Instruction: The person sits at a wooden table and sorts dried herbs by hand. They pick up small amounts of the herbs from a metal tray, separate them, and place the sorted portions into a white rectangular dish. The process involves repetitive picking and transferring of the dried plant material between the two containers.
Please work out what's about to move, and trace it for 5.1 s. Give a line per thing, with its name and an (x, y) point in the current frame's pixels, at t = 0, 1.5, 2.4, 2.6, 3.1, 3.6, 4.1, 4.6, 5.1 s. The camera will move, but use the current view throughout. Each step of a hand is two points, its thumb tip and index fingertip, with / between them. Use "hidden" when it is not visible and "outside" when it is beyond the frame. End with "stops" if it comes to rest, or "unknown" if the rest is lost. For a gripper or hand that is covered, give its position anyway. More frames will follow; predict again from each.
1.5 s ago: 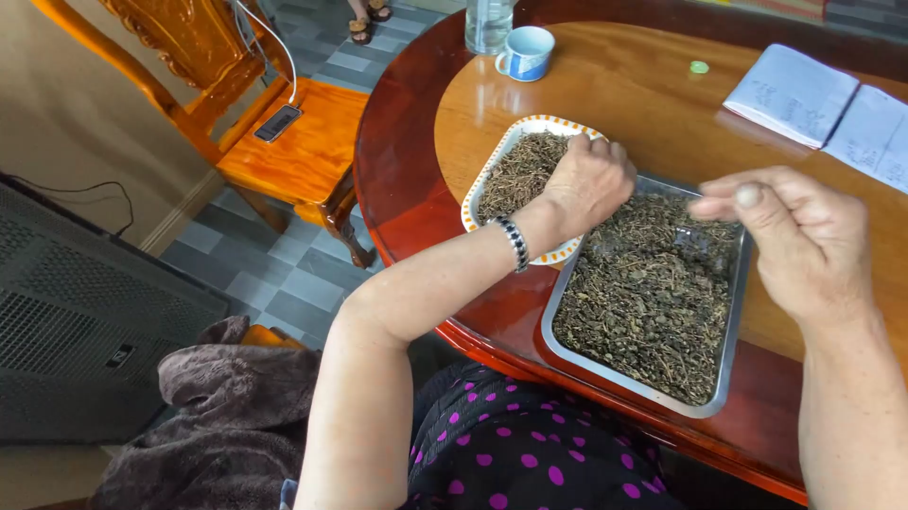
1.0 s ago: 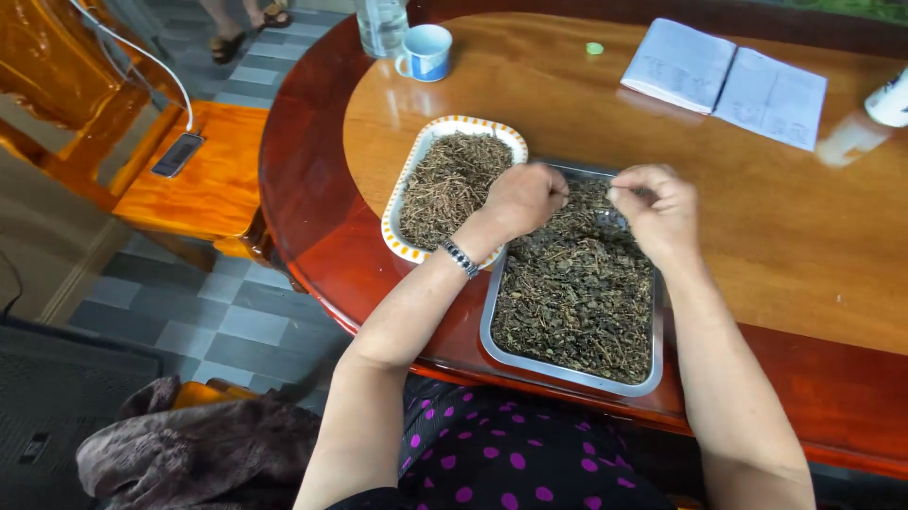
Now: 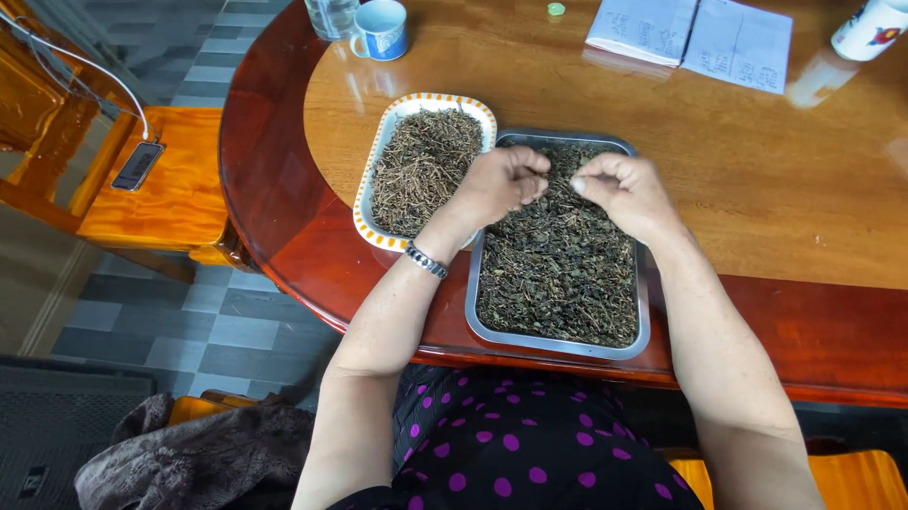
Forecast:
small bunch of dried herb stems: (539, 177) (535, 172) (550, 204) (557, 180) (527, 180) (524, 178) (554, 171) (550, 183) (546, 194)
left hand: (541, 187)/(550, 170) (546, 142)/(556, 142) (551, 206)/(551, 210) (559, 179)/(561, 185) (542, 152)/(554, 152) (540, 159)/(557, 147) (556, 168)/(559, 164) (526, 260)/(527, 245) (527, 233)/(531, 235)
right hand: (576, 188)/(575, 178) (567, 215)/(563, 203) (590, 187)/(587, 185) (594, 190)/(594, 198) (576, 191)/(575, 198) (531, 241)/(528, 236) (561, 210)/(554, 211) (572, 197)/(572, 197) (592, 177)/(591, 179)

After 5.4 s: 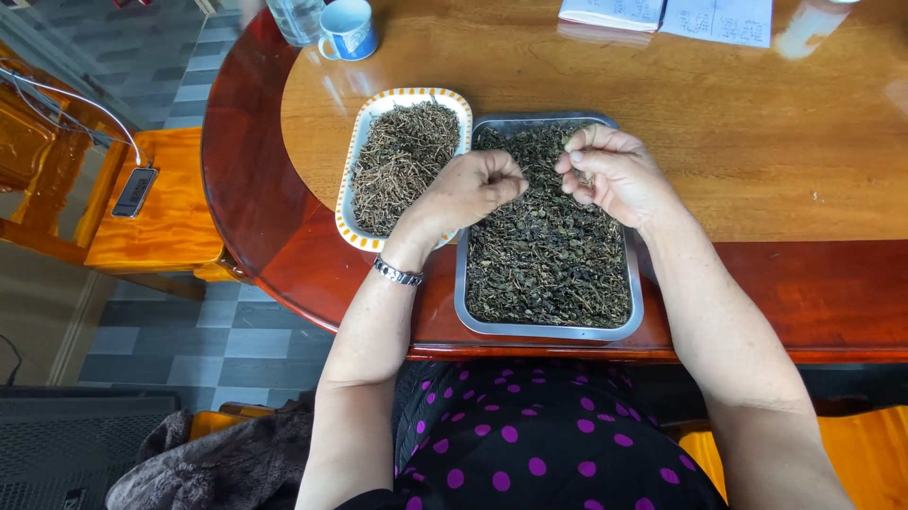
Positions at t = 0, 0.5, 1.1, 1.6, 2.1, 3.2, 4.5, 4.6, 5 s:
small bunch of dried herb stems: (519, 184) (514, 178) (515, 159) (493, 164) (491, 161) (510, 142) (495, 164) (494, 167) (505, 167)
left hand: (525, 186)/(528, 189) (523, 182)/(527, 180) (520, 158)/(521, 163) (497, 125)/(498, 136) (503, 135)/(500, 133) (518, 139)/(522, 130) (503, 138)/(514, 114) (501, 144)/(504, 107) (512, 145)/(521, 124)
right hand: (571, 157)/(572, 148) (544, 194)/(541, 187) (545, 194)/(543, 182) (557, 158)/(556, 161) (568, 162)/(565, 151) (541, 154)/(538, 157) (553, 147)/(550, 165) (545, 168)/(545, 177) (537, 192)/(536, 189)

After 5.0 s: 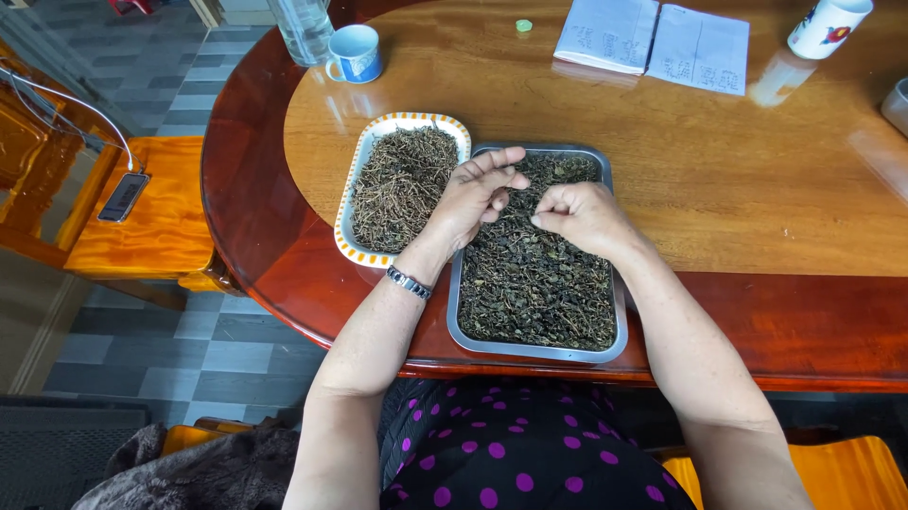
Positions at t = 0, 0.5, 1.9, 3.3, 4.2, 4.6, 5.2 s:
small bunch of dried herb stems: (504, 191) (536, 183) hidden hidden (549, 177) hidden hidden
left hand: (511, 171)/(520, 152) (544, 191)/(543, 173) (500, 193)/(500, 198) (505, 187)/(506, 194) (553, 182)/(561, 182) (534, 203)/(539, 198) (565, 228)/(570, 219)
right hand: (533, 216)/(532, 213) (552, 184)/(551, 186) (571, 169)/(566, 167) (539, 205)/(535, 212) (556, 167)/(560, 172) (580, 166)/(579, 162) (578, 172)/(572, 161)

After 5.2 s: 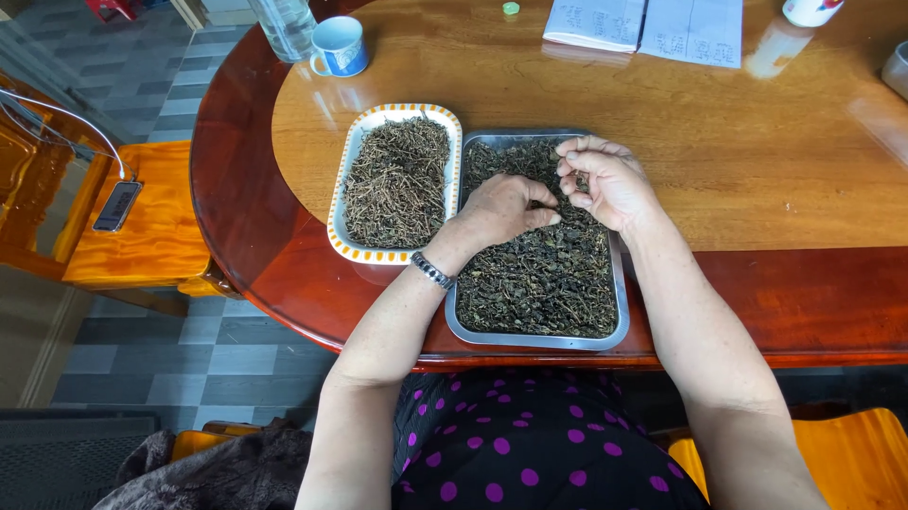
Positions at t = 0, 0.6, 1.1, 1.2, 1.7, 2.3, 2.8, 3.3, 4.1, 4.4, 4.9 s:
small bunch of dried herb stems: hidden (545, 181) (563, 201) (558, 178) (540, 166) (529, 176) (520, 184) (458, 135) (403, 122) hidden hidden
left hand: (557, 216)/(562, 207) (547, 174)/(555, 167) (562, 205)/(570, 209) (559, 179)/(563, 182) (538, 167)/(542, 158) (525, 217)/(528, 218) (516, 182)/(513, 195) (461, 129)/(465, 143) (414, 120)/(414, 112) (499, 179)/(497, 167) (512, 174)/(493, 160)
right hand: (568, 158)/(562, 147) (571, 155)/(566, 145) (571, 155)/(567, 145) (572, 155)/(568, 146) (563, 162)/(558, 153) (559, 167)/(554, 160) (552, 174)/(549, 169) (549, 132)/(544, 130) (534, 129)/(546, 142) (560, 132)/(568, 157) (536, 141)/(552, 159)

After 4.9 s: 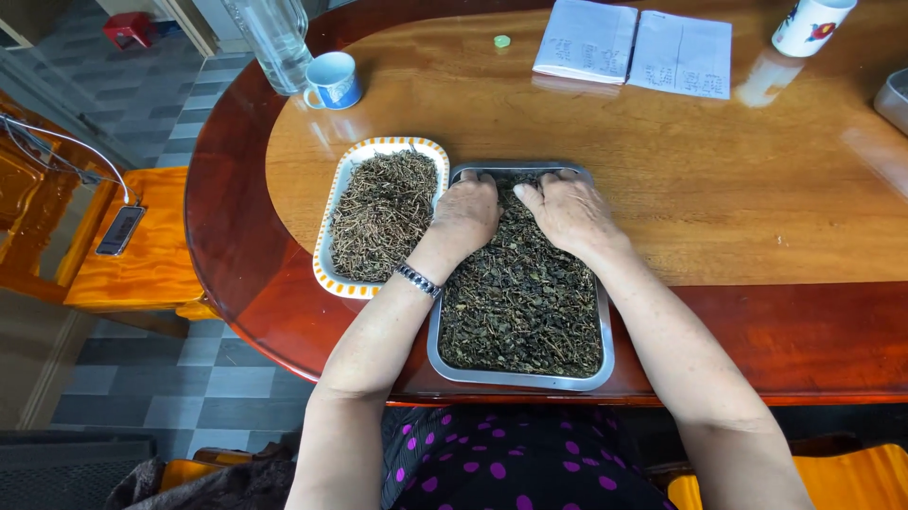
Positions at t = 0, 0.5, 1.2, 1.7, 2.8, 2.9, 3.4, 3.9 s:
left hand: (501, 210)/(483, 195) (516, 219)/(507, 204) (499, 228)/(502, 229) (511, 237)/(517, 240) (502, 179)/(502, 180) (495, 173)/(495, 173) (493, 184)/(498, 173) (490, 176)/(496, 166)
right hand: (521, 182)/(539, 197) (504, 179)/(521, 212) (541, 180)/(542, 206) (537, 202)/(536, 206) (518, 193)/(518, 188) (525, 184)/(518, 184) (509, 212)/(505, 206) (506, 200)/(509, 210)

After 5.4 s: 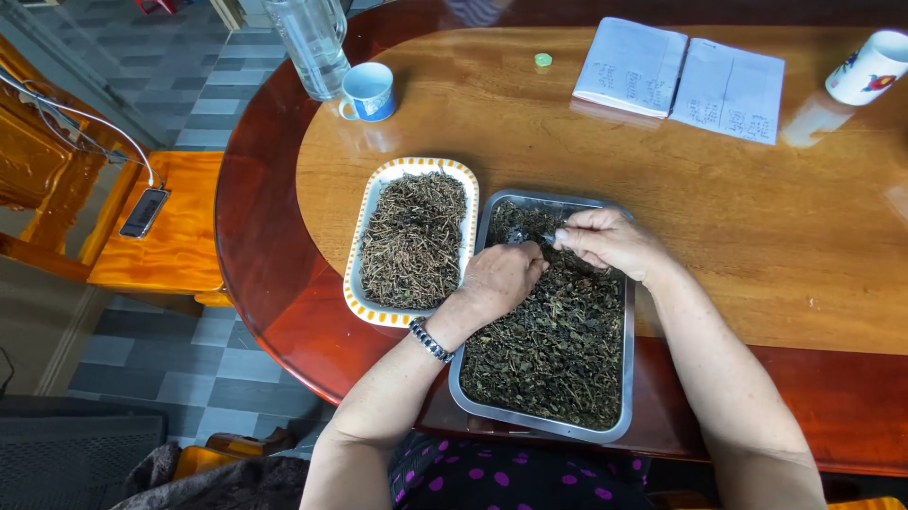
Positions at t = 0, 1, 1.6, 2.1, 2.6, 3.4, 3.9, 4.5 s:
left hand: (540, 266)/(537, 270) (528, 248)/(531, 247) (503, 250)/(508, 260) (508, 251)/(511, 256) (520, 246)/(519, 253) (526, 241)/(530, 244) (539, 268)/(539, 271) (528, 219)/(536, 236)
right hand: (558, 235)/(564, 246) (554, 252)/(556, 253) (575, 227)/(574, 217) (546, 259)/(542, 254) (565, 237)/(560, 236) (556, 244)/(552, 248) (579, 214)/(574, 225) (539, 273)/(535, 266)

